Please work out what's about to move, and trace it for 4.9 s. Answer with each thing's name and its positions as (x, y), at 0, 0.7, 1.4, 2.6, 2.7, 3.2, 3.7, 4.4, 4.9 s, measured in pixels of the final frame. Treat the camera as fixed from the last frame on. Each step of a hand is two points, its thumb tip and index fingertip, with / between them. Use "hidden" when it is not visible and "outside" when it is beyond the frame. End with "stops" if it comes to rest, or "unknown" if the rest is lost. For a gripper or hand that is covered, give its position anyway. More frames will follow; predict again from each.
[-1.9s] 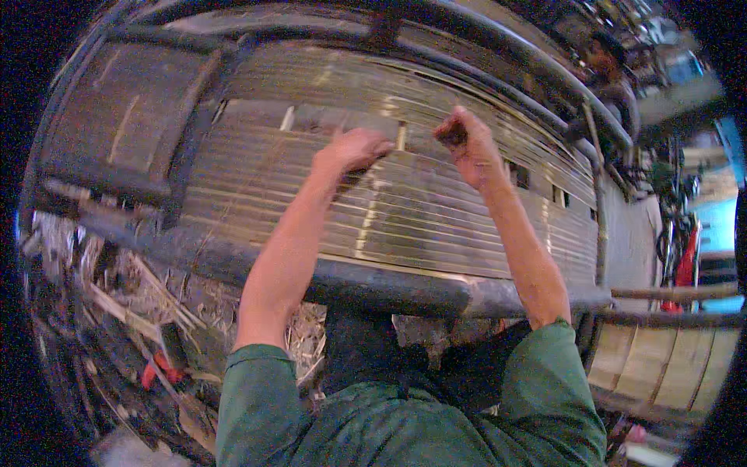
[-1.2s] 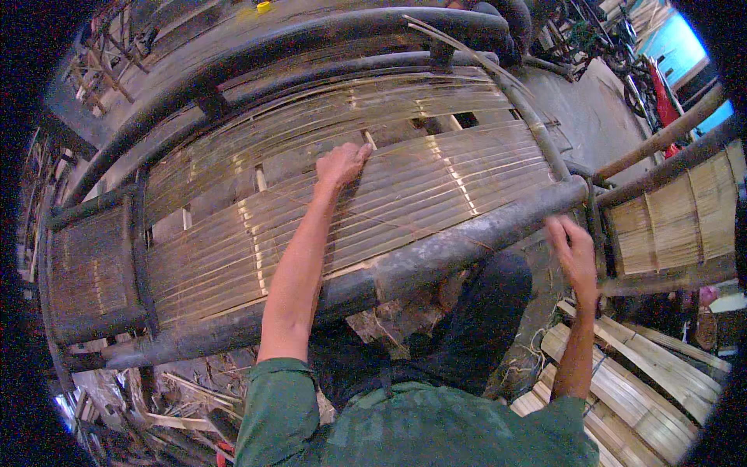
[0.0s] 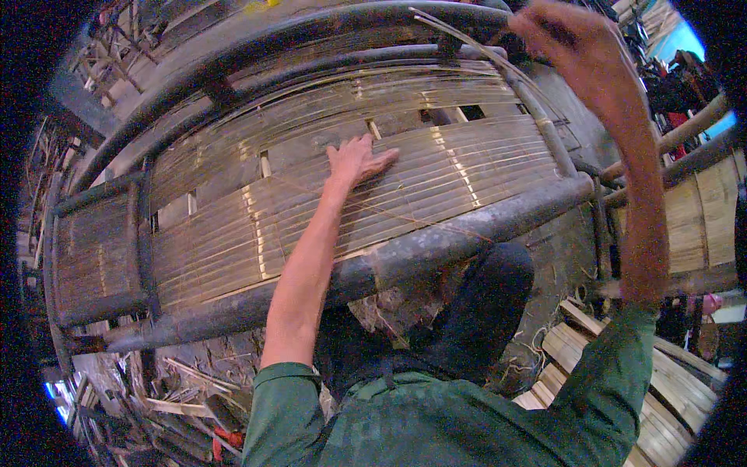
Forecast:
thin brown binding strand: (438, 93) (398, 159) (379, 137) (392, 122) (386, 125) (403, 160) (419, 196) stops
thin brown binding strand: hidden hidden hidden hidden hidden hidden (525, 136) (497, 113) (567, 120)
left hand: (384, 145)/(367, 142) (375, 136)/(370, 144) (362, 117)/(374, 120) (378, 129)/(372, 127) (380, 150)/(370, 145) (377, 151)/(380, 145) (375, 139)/(367, 146) (383, 130)/(374, 138) (458, 134)/(441, 120)
right hand: (520, 24)/(525, 23) (376, 129)/(389, 143) (379, 134)/(375, 133) (396, 92)/(393, 106) (394, 80)/(388, 94) (405, 146)/(408, 157) (523, 133)/(525, 129) (511, 94)/(506, 103) (635, 128)/(621, 116)

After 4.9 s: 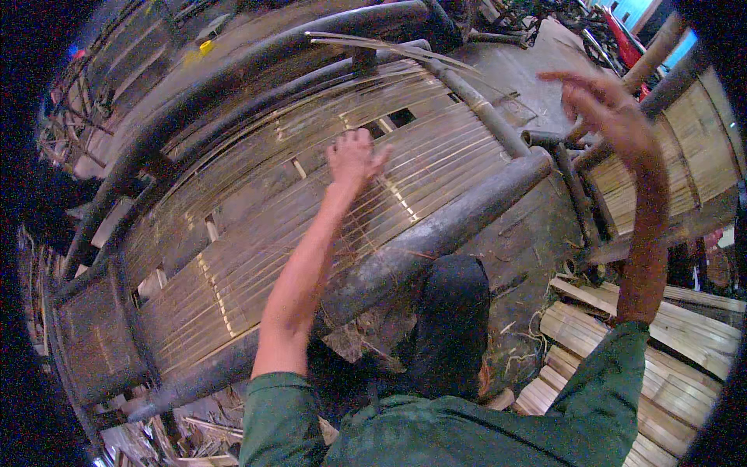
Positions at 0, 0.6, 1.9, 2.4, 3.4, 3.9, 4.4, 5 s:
long thin bamboo slat: hidden hidden hidden hidden (250, 187) (250, 187) (250, 187) (234, 194)
thin brown binding strand: (479, 105) (395, 125) (386, 122) (395, 83) (446, 126) hidden hidden hidden
left hand: (384, 147)/(365, 138) (385, 131)/(380, 137) (374, 118)/(374, 123) (391, 110)/(394, 112) (394, 139)/(388, 133) (400, 127)/(381, 118) (393, 127)/(380, 118) (269, 196)/(251, 193)
right hand: (565, 88)/(546, 78) (386, 125)/(400, 128) (419, 110)/(421, 111) (442, 90)/(438, 84) (505, 108)/(495, 110) (543, 177)/(541, 170) (405, 119)/(408, 116) (403, 110)/(411, 110)

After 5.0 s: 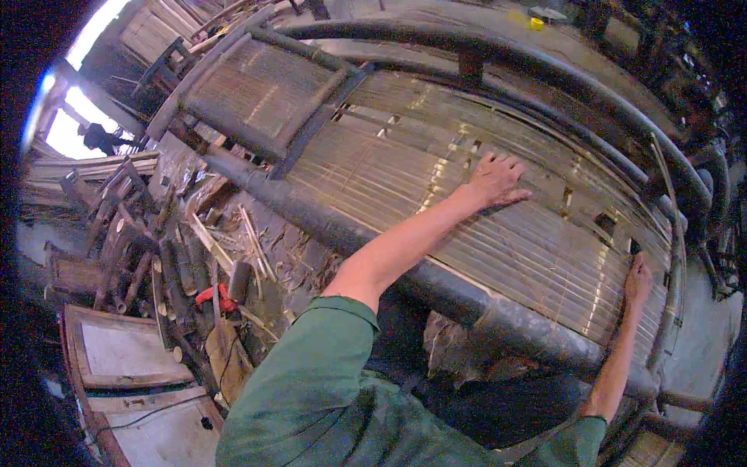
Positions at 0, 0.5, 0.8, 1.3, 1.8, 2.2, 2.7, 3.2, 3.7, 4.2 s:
long thin bamboo slat: (504, 158) (507, 171) (515, 183) (506, 182) (519, 185) (509, 187) stops
thin brown binding strand: hidden hidden hidden hidden hidden hidden hidden (619, 289) (673, 256) (623, 261)
left hand: (528, 193)/(517, 173) (537, 196)/(521, 179) (529, 184)/(523, 183) (509, 183)/(507, 184) (570, 204)/(565, 195) (612, 247)/(603, 244) (615, 247)/(605, 248) (615, 253)/(608, 247) (624, 249)/(612, 249) (618, 250)/(610, 252)
right hand: (641, 254)/(641, 257) (641, 261)/(645, 256) (641, 263)/(641, 265) (634, 261)/(634, 259) (635, 255)/(634, 253) (637, 256)/(635, 254) (628, 269)/(635, 267) (629, 269)/(632, 276) (707, 264)/(710, 259) (622, 242)/(623, 262)

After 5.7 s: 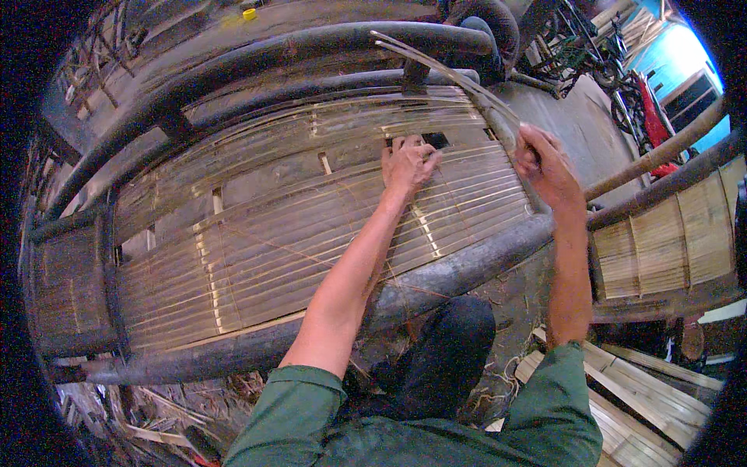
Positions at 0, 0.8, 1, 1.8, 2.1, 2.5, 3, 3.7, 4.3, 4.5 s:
thin brown binding strand: (389, 250) (389, 250) (389, 250) (389, 250) (338, 201) (317, 224) (343, 159) (314, 201) (296, 195) (315, 187)
thin brown binding strand: (479, 138) (425, 138) (447, 147) hidden hidden hidden hidden hidden hidden hidden
left hand: (436, 155)/(428, 152) (413, 158)/(412, 159) (414, 161)/(413, 161) (335, 170)/(323, 183) (333, 179)/(329, 175) (339, 174)/(334, 173) (331, 165)/(330, 170) (346, 166)/(344, 166) (325, 162)/(334, 158) (324, 157)/(333, 156)
right hand: (528, 129)/(515, 140) (424, 111)/(425, 123) (447, 121)/(449, 132) (430, 187)/(434, 186) (348, 185)/(364, 182) (392, 170)/(388, 168) (388, 126)/(401, 124) (346, 155)/(359, 172) (342, 171)/(344, 170) (342, 164)/(342, 169)

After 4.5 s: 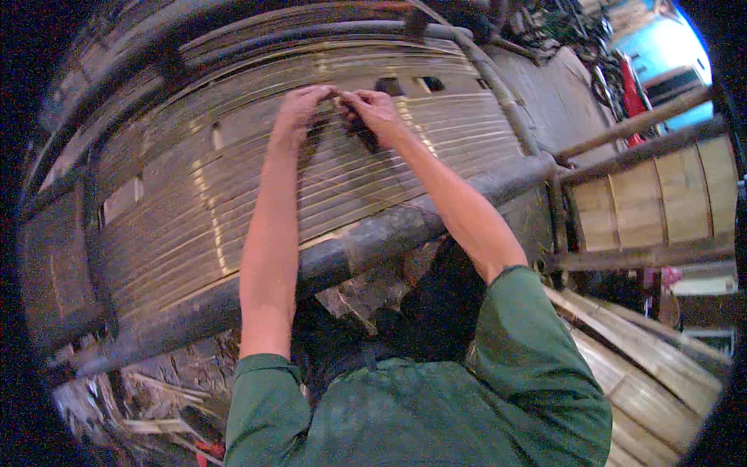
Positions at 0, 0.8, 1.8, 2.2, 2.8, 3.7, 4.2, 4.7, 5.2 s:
thin brown binding strand: (338, 99) (329, 106) (353, 103) hidden hidden hidden hidden hidden hidden
thin brown binding strand: (308, 185) (308, 185) (308, 185) (308, 185) (243, 152) (247, 164) (239, 173) (223, 129) (274, 100)
left hand: (327, 90)/(334, 90) (332, 81)/(327, 84) (334, 127)/(333, 124) (255, 105)/(248, 106) (221, 153)/(217, 155) (222, 146)/(222, 154) (217, 142)/(221, 149) (214, 137)/(220, 140) (229, 146)/(226, 141)
right hand: (345, 96)/(343, 103) (338, 110)/(341, 98) (373, 79)/(370, 94) (399, 144)/(407, 145) (242, 161)/(253, 158) (214, 142)/(232, 154) (231, 140)/(230, 143) (229, 123)/(245, 119) (388, 32)/(412, 31)

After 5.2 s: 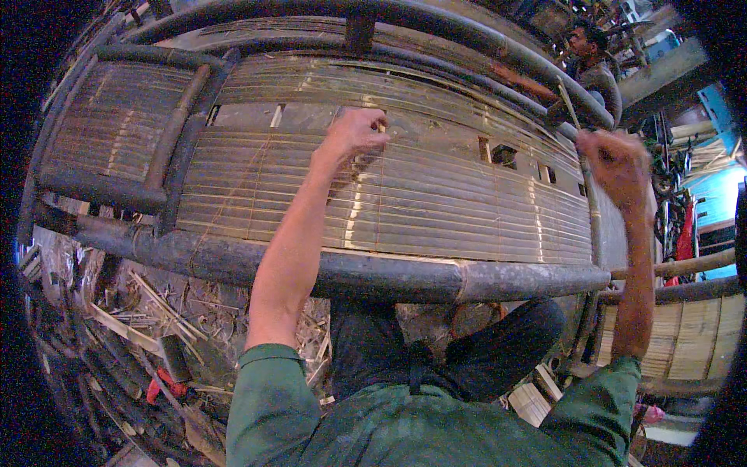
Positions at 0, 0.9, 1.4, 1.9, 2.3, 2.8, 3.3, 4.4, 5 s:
thin brown binding strand: (479, 128) (394, 119) (408, 128) hidden hidden hidden hidden hidden hidden
thin brown binding strand: (243, 181) (243, 181) (243, 181) (249, 169) (255, 158) (245, 157) (253, 162) (306, 157) (314, 105)
left hand: (387, 133)/(382, 126) (378, 128)/(366, 133) (381, 141)/(372, 138) (259, 155)/(239, 147) (238, 169)/(233, 173) (235, 168)/(231, 175) (243, 168)/(238, 175) (288, 181)/(275, 177) (279, 108)/(273, 118)
right hand: (584, 137)/(592, 142) (408, 87)/(400, 98) (430, 111)/(428, 127) (521, 205)/(517, 210) (294, 156)/(293, 141) (268, 148)/(269, 138) (273, 146)/(283, 148) (343, 133)/(338, 137) (345, 99)/(353, 97)

